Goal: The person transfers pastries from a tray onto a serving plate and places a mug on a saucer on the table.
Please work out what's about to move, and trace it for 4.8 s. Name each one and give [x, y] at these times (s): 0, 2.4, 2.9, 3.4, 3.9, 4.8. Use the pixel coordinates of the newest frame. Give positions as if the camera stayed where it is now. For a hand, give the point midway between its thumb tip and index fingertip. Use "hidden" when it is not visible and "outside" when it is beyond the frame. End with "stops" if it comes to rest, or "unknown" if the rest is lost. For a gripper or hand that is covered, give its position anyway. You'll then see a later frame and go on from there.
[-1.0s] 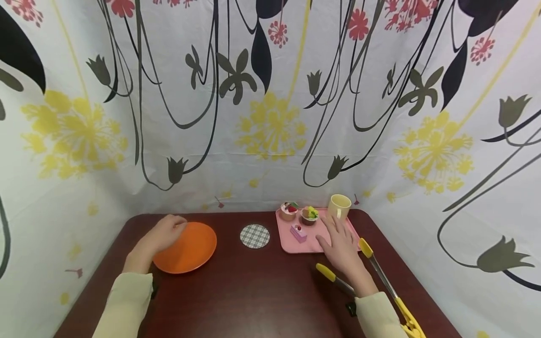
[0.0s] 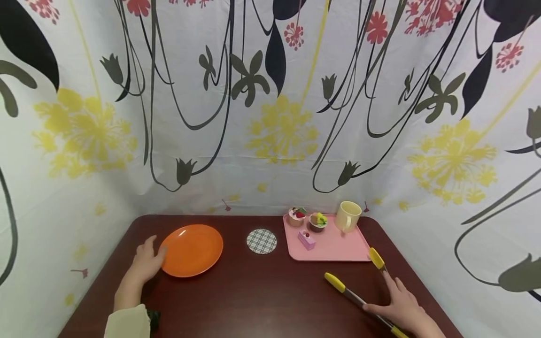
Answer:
metal tongs with yellow tips: [381, 301] [386, 299] [381, 289] [368, 280] [352, 274] [337, 268]
right hand: [379, 287] [403, 308] [392, 297] [376, 288] [359, 281] [348, 276]

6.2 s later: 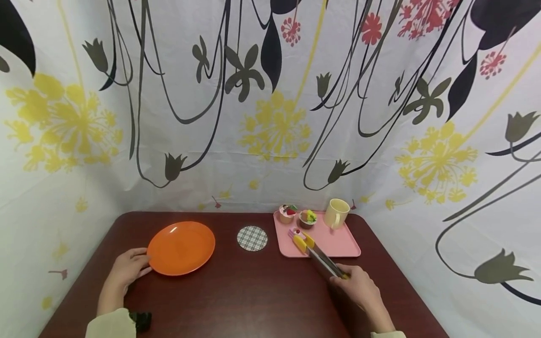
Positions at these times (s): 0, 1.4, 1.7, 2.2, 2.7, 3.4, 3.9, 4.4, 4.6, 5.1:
metal tongs with yellow tips: [330, 265] [325, 257] [317, 255] [301, 248] [291, 242] [271, 234] [255, 228] [241, 231] [238, 232] [234, 236]
pink rectangular cake slice: [297, 236] [290, 219] [282, 217] [266, 213] [254, 210] [229, 205] [211, 203] [195, 214] [190, 218] [188, 226]
right hand: [336, 272] [331, 264] [323, 261] [307, 253] [297, 250] [278, 243] [260, 235] [250, 236] [246, 238] [242, 242]

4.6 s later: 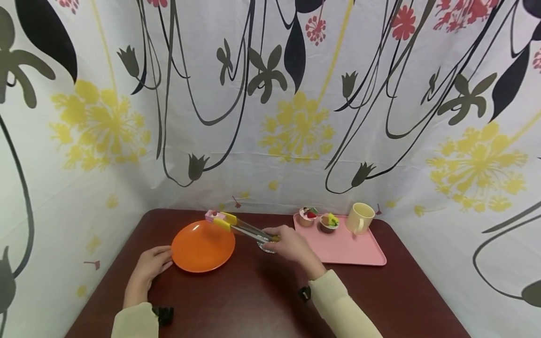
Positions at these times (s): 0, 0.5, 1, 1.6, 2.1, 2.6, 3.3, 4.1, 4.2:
metal tongs with yellow tips: [258, 234] [254, 238] [252, 240] [251, 240] [252, 241] [252, 240] [255, 242] [267, 247] [268, 247]
pink rectangular cake slice: [212, 217] [209, 225] [210, 229] [210, 229] stops
right hand: [266, 240] [262, 243] [260, 246] [259, 245] [259, 245] [261, 246] [263, 247] [274, 252] [275, 253]

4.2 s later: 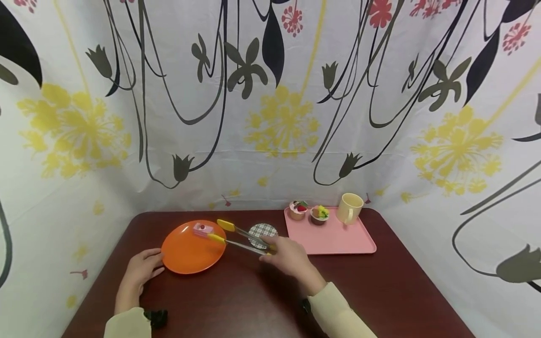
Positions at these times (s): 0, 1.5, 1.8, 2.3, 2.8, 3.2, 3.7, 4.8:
metal tongs with yellow tips: [257, 243] [305, 258] [319, 259] [338, 256] [349, 256] [351, 253] [349, 247] [343, 237]
right hand: [264, 248] [314, 262] [330, 263] [348, 262] [356, 263] [360, 259] [358, 252] [351, 244]

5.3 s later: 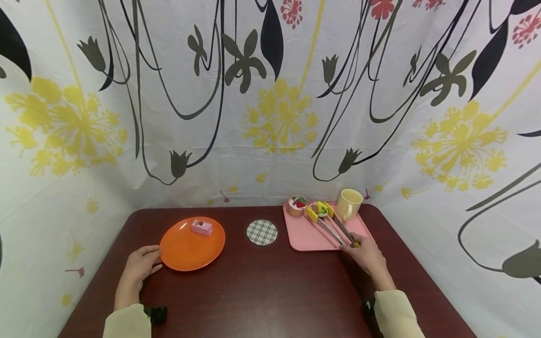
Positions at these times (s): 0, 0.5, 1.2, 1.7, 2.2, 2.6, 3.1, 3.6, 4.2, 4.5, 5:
metal tongs with yellow tips: [341, 234] [342, 235] [344, 236] [345, 236] [343, 233] [338, 230] [329, 230] [316, 229] [299, 225] [290, 223] [267, 229]
cupcake with yellow and green fruit topping: [320, 210] [320, 210] [323, 212] [323, 209] [320, 204] [313, 201] [301, 199] [287, 199] [267, 195] [257, 195] [231, 202]
right hand: [349, 239] [350, 239] [352, 242] [353, 242] [350, 240] [343, 238] [333, 237] [321, 238] [303, 233] [296, 236] [272, 234]

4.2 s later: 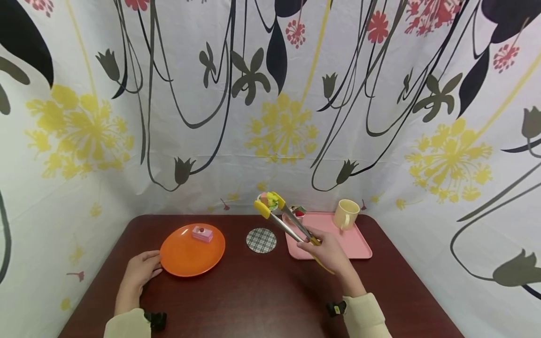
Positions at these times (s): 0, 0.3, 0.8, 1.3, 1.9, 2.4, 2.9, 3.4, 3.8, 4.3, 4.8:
metal tongs with yellow tips: [299, 231] [291, 229] [268, 235] [250, 241] [230, 246] [216, 252] [212, 258] stops
cupcake with yellow and green fruit topping: [269, 202] [259, 201] [234, 208] [214, 218] [193, 225] [181, 232] [178, 239] stops
right hand: [303, 239] [296, 242] [273, 240] [256, 246] [235, 251] [223, 257] stops

